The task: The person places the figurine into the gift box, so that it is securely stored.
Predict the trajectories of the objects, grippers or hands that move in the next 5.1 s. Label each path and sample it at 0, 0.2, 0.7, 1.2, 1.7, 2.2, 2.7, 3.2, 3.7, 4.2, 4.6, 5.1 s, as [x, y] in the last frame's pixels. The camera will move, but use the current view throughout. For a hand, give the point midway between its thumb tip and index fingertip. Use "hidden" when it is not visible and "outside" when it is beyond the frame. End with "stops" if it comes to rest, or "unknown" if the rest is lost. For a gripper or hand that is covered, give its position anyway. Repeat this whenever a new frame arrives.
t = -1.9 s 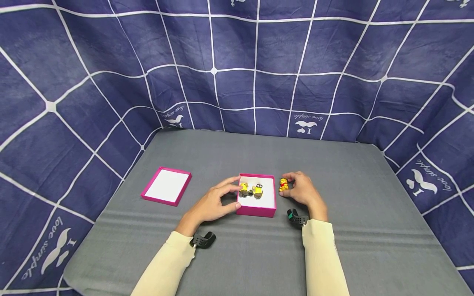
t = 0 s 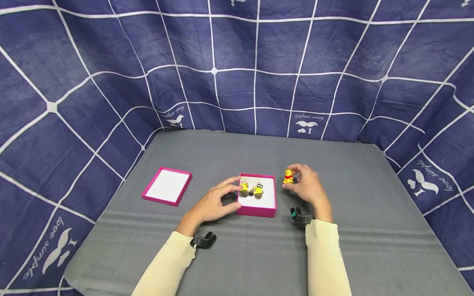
yellow Winnie the Pooh figurine: [288, 177] [290, 174] [287, 170] [285, 169] [280, 171] [272, 175] [263, 180] [254, 188] [254, 189] [251, 193] [249, 195] [249, 198]
right hand: [284, 179] [285, 175] [282, 172] [280, 171] [274, 173] [266, 178] [257, 184] [248, 192] [247, 194] [245, 197] stops

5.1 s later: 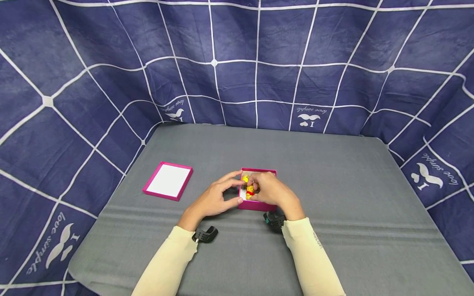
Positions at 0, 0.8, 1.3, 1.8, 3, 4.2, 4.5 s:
left hand: [241, 194] [241, 194] [241, 192] [216, 177] [149, 168] [152, 175] [153, 173]
right hand: [247, 195] [247, 195] [244, 193] [237, 189] [189, 189] [175, 192] [175, 192]

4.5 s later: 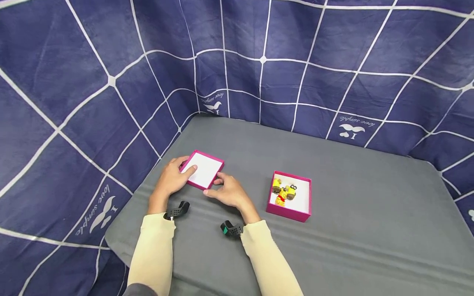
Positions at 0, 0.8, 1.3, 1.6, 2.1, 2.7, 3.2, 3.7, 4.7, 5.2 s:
pink gift box lid: [202, 170] [206, 162] [212, 156] [217, 152] [231, 143] [258, 144] [272, 146] [283, 153] [296, 173] [299, 180]
left hand: [187, 161] [190, 156] [194, 152] [199, 148] [209, 144] [236, 152] [247, 157] [258, 162] [271, 183] [275, 190]
right hand: [206, 184] [212, 177] [219, 171] [225, 168] [238, 162] [265, 162] [279, 166] [291, 174] [309, 189] [312, 194]

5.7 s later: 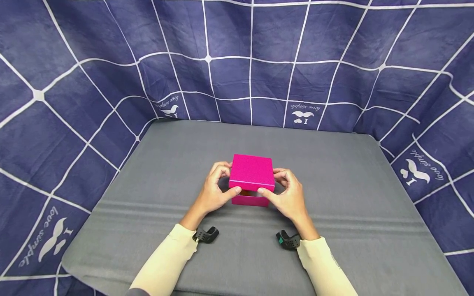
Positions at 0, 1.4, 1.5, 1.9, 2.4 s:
pink gift box lid: [252, 172] [252, 180] stops
left hand: [232, 185] [232, 193] [232, 194] stops
right hand: [265, 186] [264, 195] stops

